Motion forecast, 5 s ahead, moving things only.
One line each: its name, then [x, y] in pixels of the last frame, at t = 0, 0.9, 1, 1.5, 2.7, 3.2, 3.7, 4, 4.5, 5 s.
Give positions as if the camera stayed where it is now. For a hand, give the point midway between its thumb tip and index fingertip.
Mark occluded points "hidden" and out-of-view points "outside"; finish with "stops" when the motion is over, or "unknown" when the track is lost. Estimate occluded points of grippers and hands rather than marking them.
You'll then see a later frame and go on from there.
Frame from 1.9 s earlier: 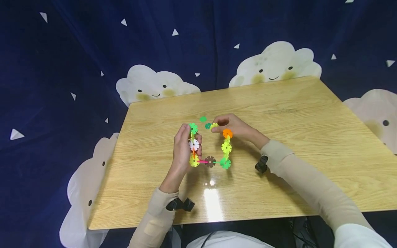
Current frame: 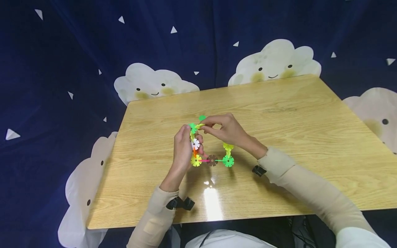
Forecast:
multicolored snowflake block chain: [212, 147] [213, 143] [214, 143] [213, 143] [217, 142] [218, 144] stops
yellow snowflake block: [200, 126] [199, 127] [199, 127] hidden [205, 127] [206, 129] [206, 128] [206, 128] [208, 128] [208, 130]
teal snowflake block: hidden hidden hidden hidden [209, 127] [211, 132] [214, 130] [218, 121] [225, 114] [220, 115]
left hand: [195, 129] [197, 128] [199, 127] [203, 127] [206, 127] [207, 128] stops

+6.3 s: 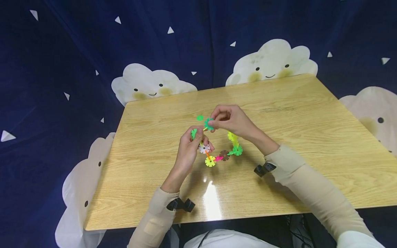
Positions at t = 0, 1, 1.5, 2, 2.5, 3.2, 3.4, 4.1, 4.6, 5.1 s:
multicolored snowflake block chain: [217, 144] [215, 146] [215, 144] [209, 144] [210, 146] [209, 147] [210, 148] [216, 148] stops
teal snowflake block: [209, 124] [205, 128] [202, 130] [199, 131] [198, 133] [197, 134] [198, 134] [205, 134] stops
green snowflake block: [200, 118] [200, 118] [200, 118] [200, 118] [200, 118] [200, 118] [201, 121] hidden hidden [215, 113]
left hand: [205, 128] [205, 130] [206, 132] [200, 132] [199, 133] [197, 135] [199, 135] [204, 135] stops
right hand: [212, 123] [208, 126] [205, 130] [211, 111] [215, 114] [203, 121] [205, 124] unknown

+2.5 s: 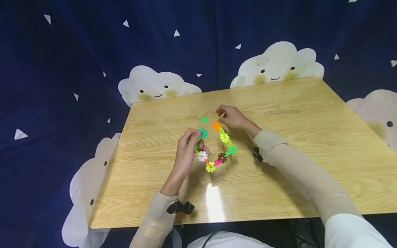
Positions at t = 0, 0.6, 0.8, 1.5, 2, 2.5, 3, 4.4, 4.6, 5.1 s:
multicolored snowflake block chain: [215, 147] [214, 149] [215, 149] [220, 149] [219, 148] [219, 149] [221, 149] [223, 150] [222, 153] [222, 149]
green snowflake block: [204, 120] [204, 120] [205, 122] hidden hidden [220, 114] [216, 125] [215, 130] [215, 131] [212, 128]
left hand: [204, 134] [202, 136] [204, 136] [209, 136] [208, 134] [209, 135] [212, 134] [211, 136] stops
right hand: [219, 116] [207, 122] [209, 125] unknown

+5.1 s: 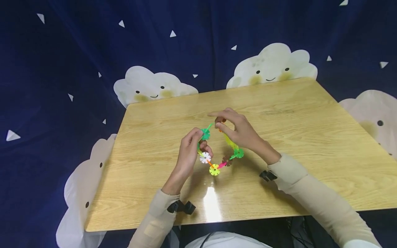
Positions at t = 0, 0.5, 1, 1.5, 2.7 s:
right hand: [215, 120] [224, 120] [220, 125] [219, 125] unknown

